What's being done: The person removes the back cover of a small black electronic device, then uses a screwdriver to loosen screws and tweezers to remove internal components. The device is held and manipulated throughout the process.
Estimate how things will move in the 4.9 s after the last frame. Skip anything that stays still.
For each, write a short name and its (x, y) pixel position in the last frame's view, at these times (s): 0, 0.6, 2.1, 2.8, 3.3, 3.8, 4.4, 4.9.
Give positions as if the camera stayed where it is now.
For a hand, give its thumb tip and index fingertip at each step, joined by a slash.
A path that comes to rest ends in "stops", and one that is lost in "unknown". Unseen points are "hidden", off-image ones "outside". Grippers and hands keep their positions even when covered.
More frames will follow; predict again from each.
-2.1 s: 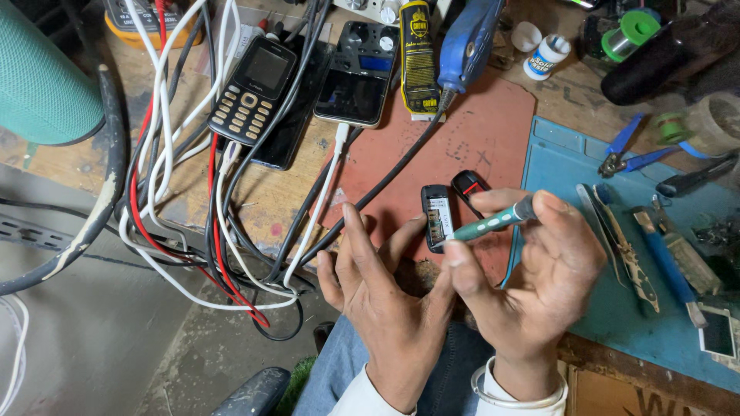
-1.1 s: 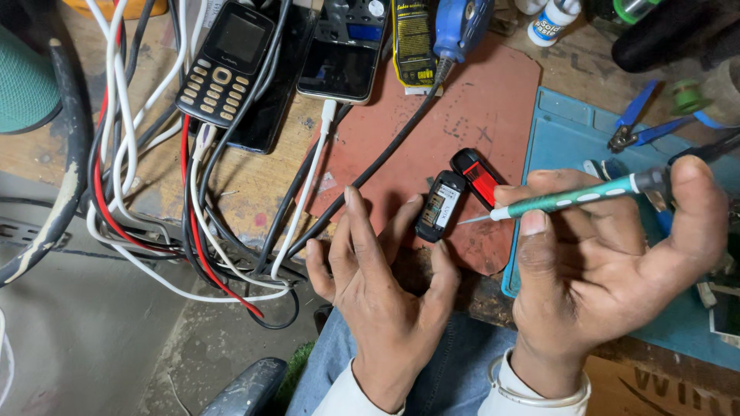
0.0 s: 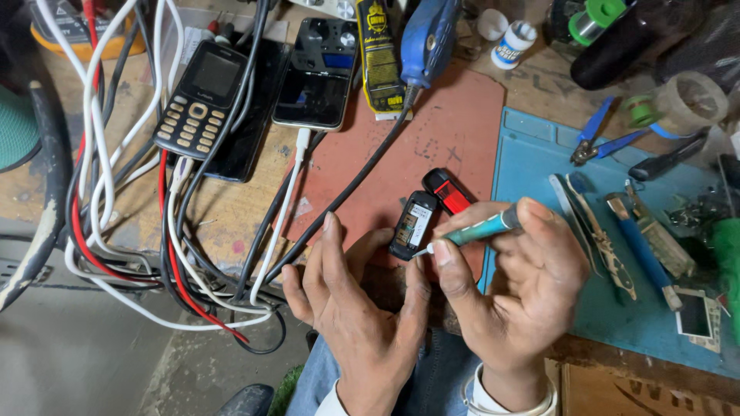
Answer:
small black mini phone: (413, 225) (412, 226) (414, 222) (441, 213) (431, 218) (446, 217) (442, 225) (453, 223)
green precision screwdriver: (474, 232) (487, 239) (545, 184) (570, 181) stops
left hand: (417, 266)/(326, 220) (413, 265)/(329, 222) (406, 262)/(357, 226) (408, 246)/(378, 203) (409, 258)/(377, 222) (405, 256)/(381, 220) (404, 237)/(394, 217) (410, 227)/(409, 208)
right hand: (446, 248)/(535, 204) (432, 261)/(506, 212) (545, 219)/(573, 213) (450, 235)/(467, 211) (442, 237)/(454, 216) (451, 234)/(473, 212) (451, 239)/(471, 218) (456, 235)/(474, 217)

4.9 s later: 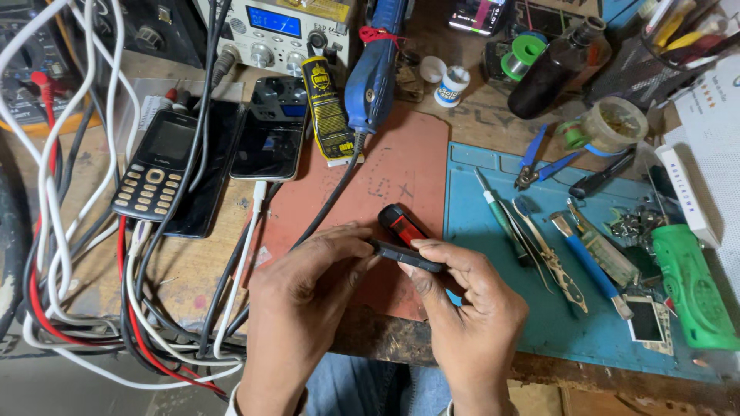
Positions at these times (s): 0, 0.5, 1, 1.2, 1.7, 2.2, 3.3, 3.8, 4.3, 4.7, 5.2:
small black mini phone: (407, 257) (410, 259) (414, 253) (416, 249) (410, 250) (491, 233) (484, 232) (438, 255) (429, 250) (416, 250) (413, 250)
left hand: (366, 265)/(363, 247) (368, 263)/(363, 249) (368, 258)/(360, 248) (369, 253)/(359, 240) (368, 255)/(366, 229) (397, 253)/(397, 231) (421, 249)/(415, 232) (401, 276)/(394, 253) (396, 274)/(388, 249) (378, 258)/(375, 240) (378, 253)/(375, 229)
right hand: (414, 267)/(427, 248) (416, 270)/(428, 249) (421, 263)/(438, 244) (424, 261)/(443, 243) (417, 263)/(436, 245) (495, 245)/(521, 242) (485, 244)/(512, 241) (450, 265)/(467, 251) (439, 267)/(456, 248) (418, 270)/(436, 244) (412, 269)/(434, 246)

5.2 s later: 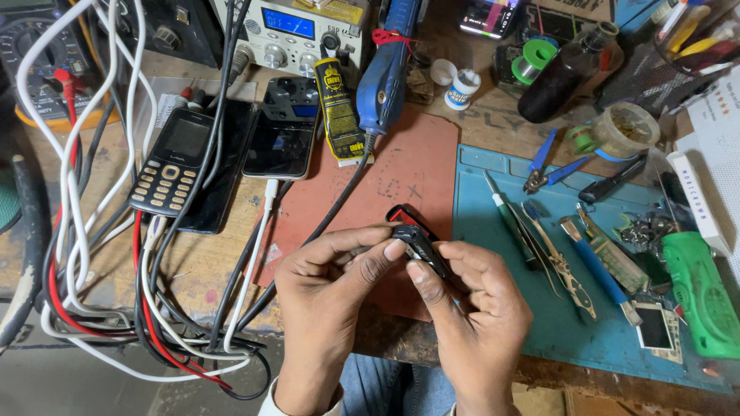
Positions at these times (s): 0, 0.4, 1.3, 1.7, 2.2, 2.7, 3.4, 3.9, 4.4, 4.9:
small black mini phone: (422, 251) (423, 247) (398, 244) (383, 251) (390, 251) (396, 252) (399, 253) (389, 252) (368, 257) (378, 246)
metal tweezers: (534, 247) (534, 247) (534, 247) (533, 248) (618, 231) (456, 320) (448, 326) (546, 287) (478, 246) (478, 246)
left hand: (387, 253)/(385, 229) (393, 256)/(396, 236) (408, 271)/(386, 214) (396, 269)/(379, 216) (409, 271)/(395, 218) (418, 271)/(406, 232) (419, 273)/(410, 235) (404, 257)/(392, 201) (350, 244)/(398, 218) (365, 245)/(395, 214)
right hand: (421, 269)/(442, 247) (423, 267)/(442, 243) (448, 259)/(463, 242) (553, 269)/(568, 255) (586, 263)/(602, 251) (442, 294)/(467, 281) (434, 291)/(455, 283) (521, 272)/(521, 263) (510, 248)/(529, 241) (532, 243)/(532, 231)

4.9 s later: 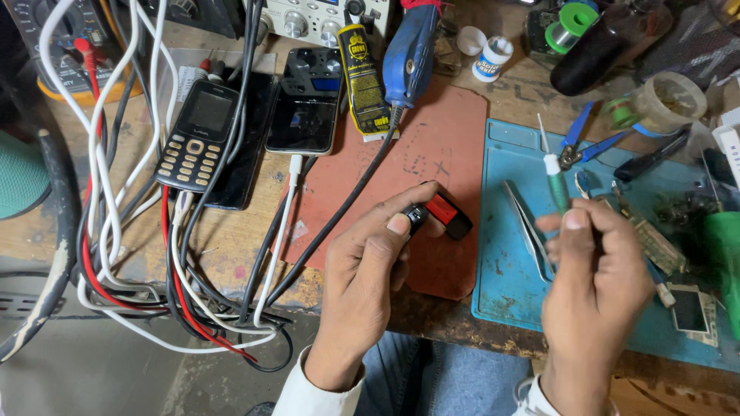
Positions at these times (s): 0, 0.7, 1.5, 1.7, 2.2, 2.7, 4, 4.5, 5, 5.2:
small black mini phone: (408, 223) (408, 215) (407, 215) (407, 215) (405, 215) (436, 219) (346, 201) (333, 208) (336, 206) (350, 207)
green precision screwdriver: (558, 188) (486, 248) (480, 254) (480, 255) (514, 241) (499, 243) (544, 214) (554, 223) stops
left hand: (396, 222)/(425, 191) (396, 220)/(420, 187) (395, 217)/(419, 186) (396, 218)/(419, 188) (423, 217)/(414, 172) (457, 232)/(438, 181) (310, 192)/(325, 152) (299, 200)/(311, 156) (301, 198)/(316, 154) (312, 196)/(330, 155)
right hand: (568, 222)/(567, 209) (490, 252)/(505, 235) (474, 265)/(494, 240) (469, 264)/(494, 234) (499, 247)/(525, 230) (495, 247)/(509, 231) (544, 242)/(540, 223) (455, 243)/(499, 195) stops

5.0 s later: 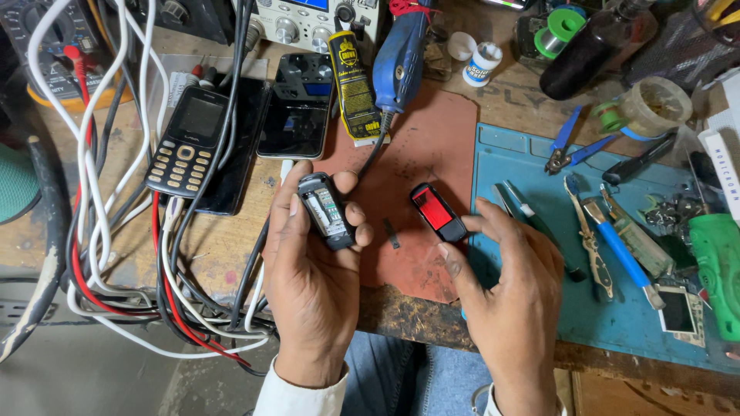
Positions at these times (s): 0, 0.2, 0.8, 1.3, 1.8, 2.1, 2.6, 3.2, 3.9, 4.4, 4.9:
small black mini phone: (326, 211) (340, 212) (343, 212) (353, 215) (360, 212) stops
green precision screwdriver: (540, 225) (540, 225) (545, 232) (545, 226) (528, 243) (518, 254) (512, 255) (510, 276) (438, 269) (440, 265) (433, 263)
black and red back cover: (438, 213) (436, 213) (422, 213) stops
left hand: (290, 204)/(306, 160) (301, 202)/(320, 161) (305, 199)/(323, 158) (318, 195)/(342, 157) (343, 222)/(355, 159) (357, 222)/(363, 161) (361, 226)/(368, 167) (313, 207)/(364, 160) (277, 201)/(370, 164) (291, 198)/(369, 166) (302, 197)/(368, 166)
right hand: (445, 248)/(483, 204) (445, 246)/(484, 202) (539, 254)/(566, 236) (559, 253)/(578, 243) (565, 278)/(574, 266) (555, 284)/(562, 277) (548, 285)/(557, 276) (520, 297)/(551, 275) (452, 279)/(518, 254) (466, 254)/(478, 243) (441, 273)/(458, 248)

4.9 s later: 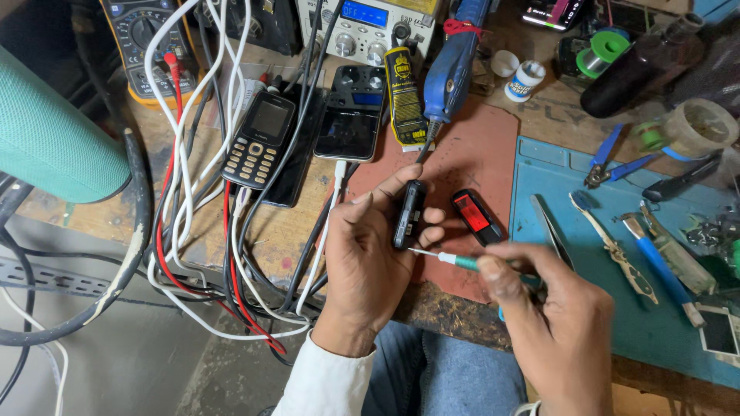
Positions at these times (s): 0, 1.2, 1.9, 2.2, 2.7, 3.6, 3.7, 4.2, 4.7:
green precision screwdriver: (474, 265) (495, 237) (495, 235) (496, 237) (553, 246) (548, 228) (544, 229) (565, 223) (573, 224)
left hand: (358, 195)/(417, 171) (342, 188)/(408, 173) (343, 188)/(408, 173) (345, 188)/(409, 175) stops
right hand: (480, 275)/(496, 253) (477, 247)/(570, 223) (467, 250)/(581, 223) (463, 245)/(584, 217) (519, 252)/(660, 251) (518, 234)/(607, 199) (514, 234)/(567, 193) (525, 224)/(545, 193) (539, 224)/(564, 187)

